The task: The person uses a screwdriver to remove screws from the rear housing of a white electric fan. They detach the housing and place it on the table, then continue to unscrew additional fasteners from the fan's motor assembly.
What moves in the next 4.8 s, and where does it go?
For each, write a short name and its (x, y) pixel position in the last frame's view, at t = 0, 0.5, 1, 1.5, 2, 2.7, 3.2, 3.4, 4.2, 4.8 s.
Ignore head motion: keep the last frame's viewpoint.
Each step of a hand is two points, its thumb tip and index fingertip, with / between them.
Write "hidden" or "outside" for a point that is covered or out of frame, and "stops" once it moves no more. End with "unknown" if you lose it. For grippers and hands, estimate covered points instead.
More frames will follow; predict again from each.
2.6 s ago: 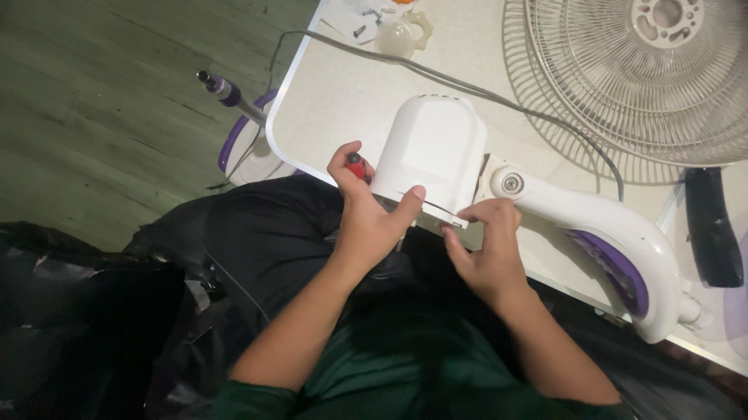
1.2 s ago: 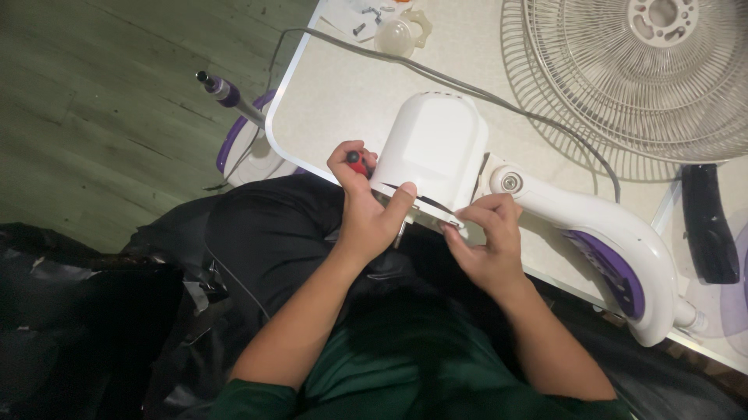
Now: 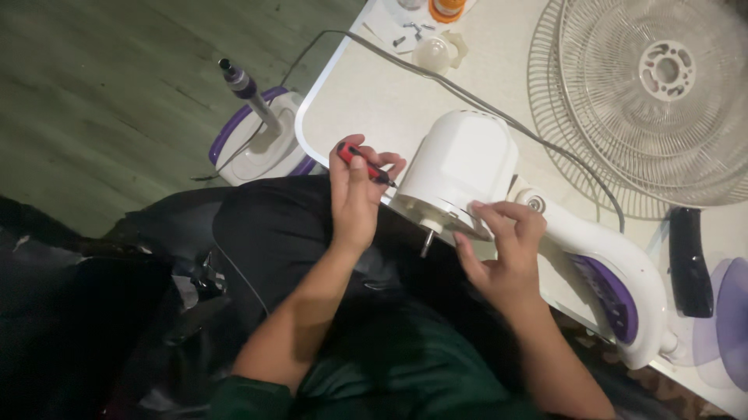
white fan motor housing with purple-trimmed neck: (460, 166) (473, 167) (485, 180) (478, 181) (479, 184) (476, 190) (477, 191) (475, 191) (478, 200) (477, 203)
red and black screwdriver: (368, 169) (376, 185) (393, 189) (409, 172) (413, 177) (413, 178) (414, 179) (415, 177) (423, 183) (423, 188)
left hand: (357, 161)/(361, 140) (367, 176)/(370, 163) (386, 181)/(390, 170) (409, 161)/(413, 154) (419, 170)/(406, 147) (416, 168)/(404, 147) (419, 168)/(409, 149) (422, 169)/(413, 150) (431, 176)/(421, 152) (431, 184)/(422, 159)
right hand: (461, 235)/(478, 208) (480, 232)/(485, 214) (490, 242)/(504, 229) (454, 237)/(464, 217) (453, 239)/(463, 222) (465, 212)/(463, 182) (458, 183)/(458, 148) (458, 179)/(458, 146) (459, 180)/(456, 153) (458, 180)/(454, 156)

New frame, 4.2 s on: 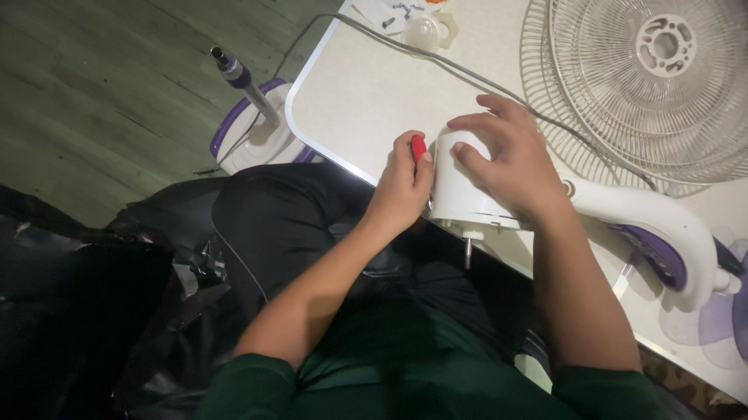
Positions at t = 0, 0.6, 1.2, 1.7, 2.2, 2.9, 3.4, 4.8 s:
red and black screwdriver: (422, 162) (422, 167) (420, 166) (422, 168) (411, 175) (415, 177) (398, 182) (388, 194)
left hand: (429, 154)/(419, 131) (430, 162)/(420, 138) (431, 161)/(416, 138) (431, 162)/(423, 142) (418, 165)/(404, 146) (423, 167)/(412, 146) (400, 170)/(387, 150) (387, 185)/(372, 165)

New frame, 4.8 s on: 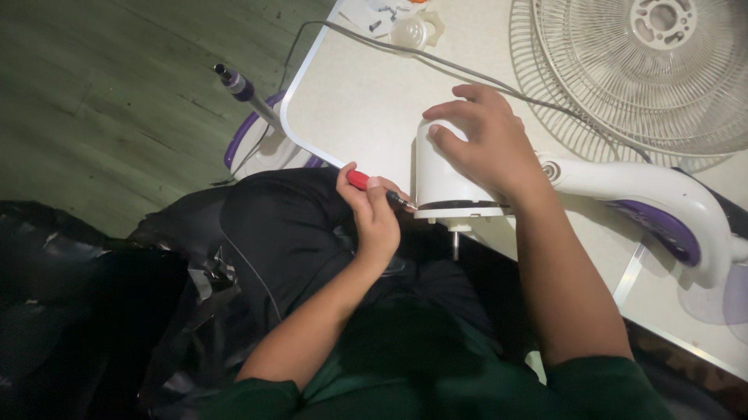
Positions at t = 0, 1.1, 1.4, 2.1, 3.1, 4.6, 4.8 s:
red and black screwdriver: (379, 189) (423, 185) (501, 165) (495, 140) (561, 203) (562, 181) (551, 168)
left hand: (376, 180)/(361, 161) (435, 200)/(394, 154) (436, 229)/(405, 198) (430, 222)/(411, 210) (404, 197)/(422, 198) (426, 219)/(437, 112) (427, 193)/(429, 95)
right hand: (434, 136)/(430, 118) (445, 215)/(445, 187) (511, 186)/(516, 168) (502, 167)/(507, 151) (545, 208)/(584, 189) (554, 204)/(561, 167) (531, 200)/(555, 174)

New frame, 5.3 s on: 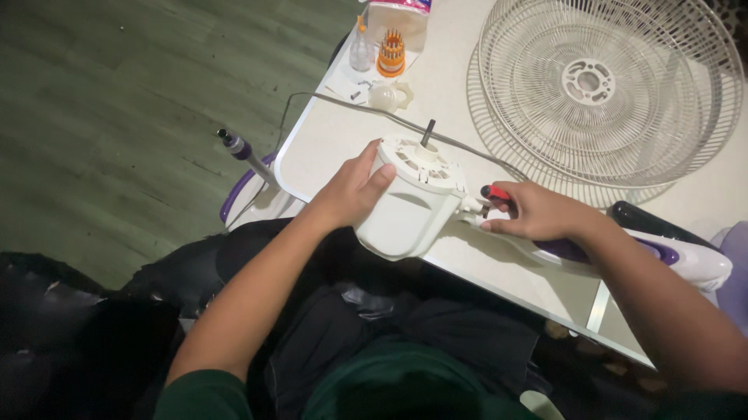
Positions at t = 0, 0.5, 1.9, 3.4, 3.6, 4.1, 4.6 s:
white fan motor housing with purple-trimmed neck: (411, 202) (418, 197) (426, 189) (427, 194) (428, 193) (425, 190) (421, 189)
red and black screwdriver: (498, 195) (494, 201) (495, 211) (514, 157) (496, 154) (470, 174) (461, 174)
left hand: (391, 166)/(381, 139) (400, 142)/(382, 140) (419, 160)/(396, 145) (417, 170)/(389, 151) (417, 169)/(390, 150) (412, 169)/(388, 150) (415, 167)/(384, 137)
right hand: (484, 229)/(497, 209) (494, 220)/(502, 204) (493, 221)/(501, 199) (491, 162)/(504, 149) (485, 152)/(489, 144) (452, 176)/(461, 157) (443, 170)/(456, 157)

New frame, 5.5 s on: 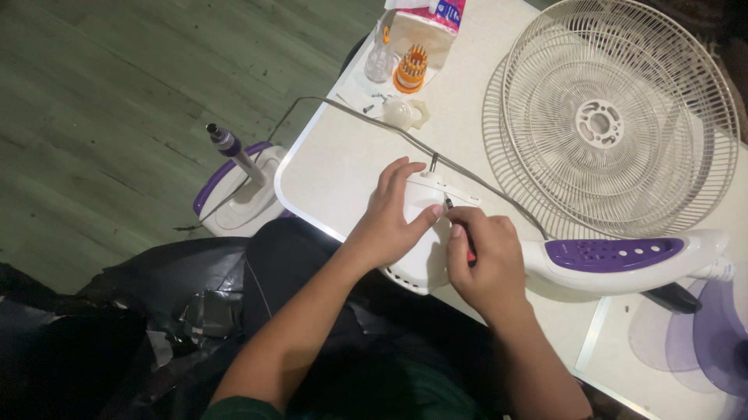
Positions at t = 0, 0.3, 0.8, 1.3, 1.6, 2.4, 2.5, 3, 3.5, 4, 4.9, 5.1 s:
red and black screwdriver: (462, 233) (464, 232) (449, 236) (445, 221) (443, 214) (443, 229) (442, 223) (449, 218) (446, 214) (455, 225) (441, 211) (441, 209)
left hand: (439, 210)/(419, 165) (438, 209)/(419, 165) (433, 215)/(419, 166) (432, 214)/(418, 167) (430, 216)/(419, 167) (429, 213)/(422, 171) (429, 214)/(422, 171) (430, 194)/(424, 178) (431, 193)/(421, 179) (431, 192)/(423, 178) stops
right hand: (456, 228)/(449, 216) (457, 234)/(459, 213) (444, 231)/(443, 212) (443, 229)/(442, 210) (440, 236)/(433, 212) (433, 227)/(440, 209) (432, 227)/(436, 213) (448, 229)/(440, 224) (439, 233)/(437, 228) (450, 223)/(443, 220) (434, 234)/(429, 227) (436, 233)/(431, 226)

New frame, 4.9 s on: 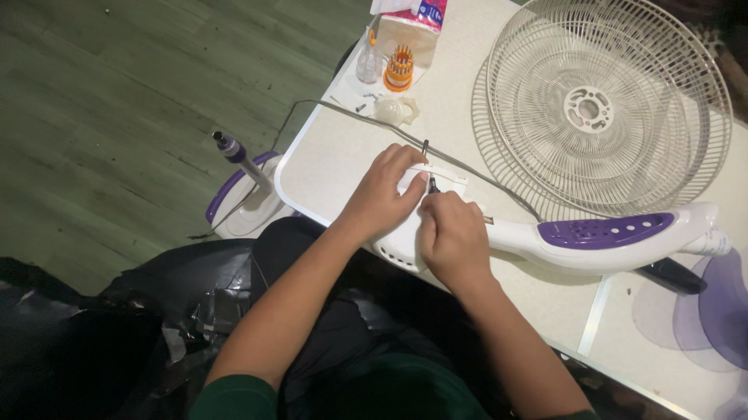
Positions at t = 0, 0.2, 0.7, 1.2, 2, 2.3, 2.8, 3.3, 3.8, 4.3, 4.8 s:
right hand: (429, 214)/(424, 208) (431, 212)/(426, 207) (431, 205)/(428, 198) (445, 192)/(438, 191) (433, 208)/(430, 203) (428, 210)/(427, 202) (430, 208)/(429, 200) (428, 208)/(426, 201) (429, 212)/(427, 204) (437, 202)/(431, 199) (442, 191)/(435, 193)

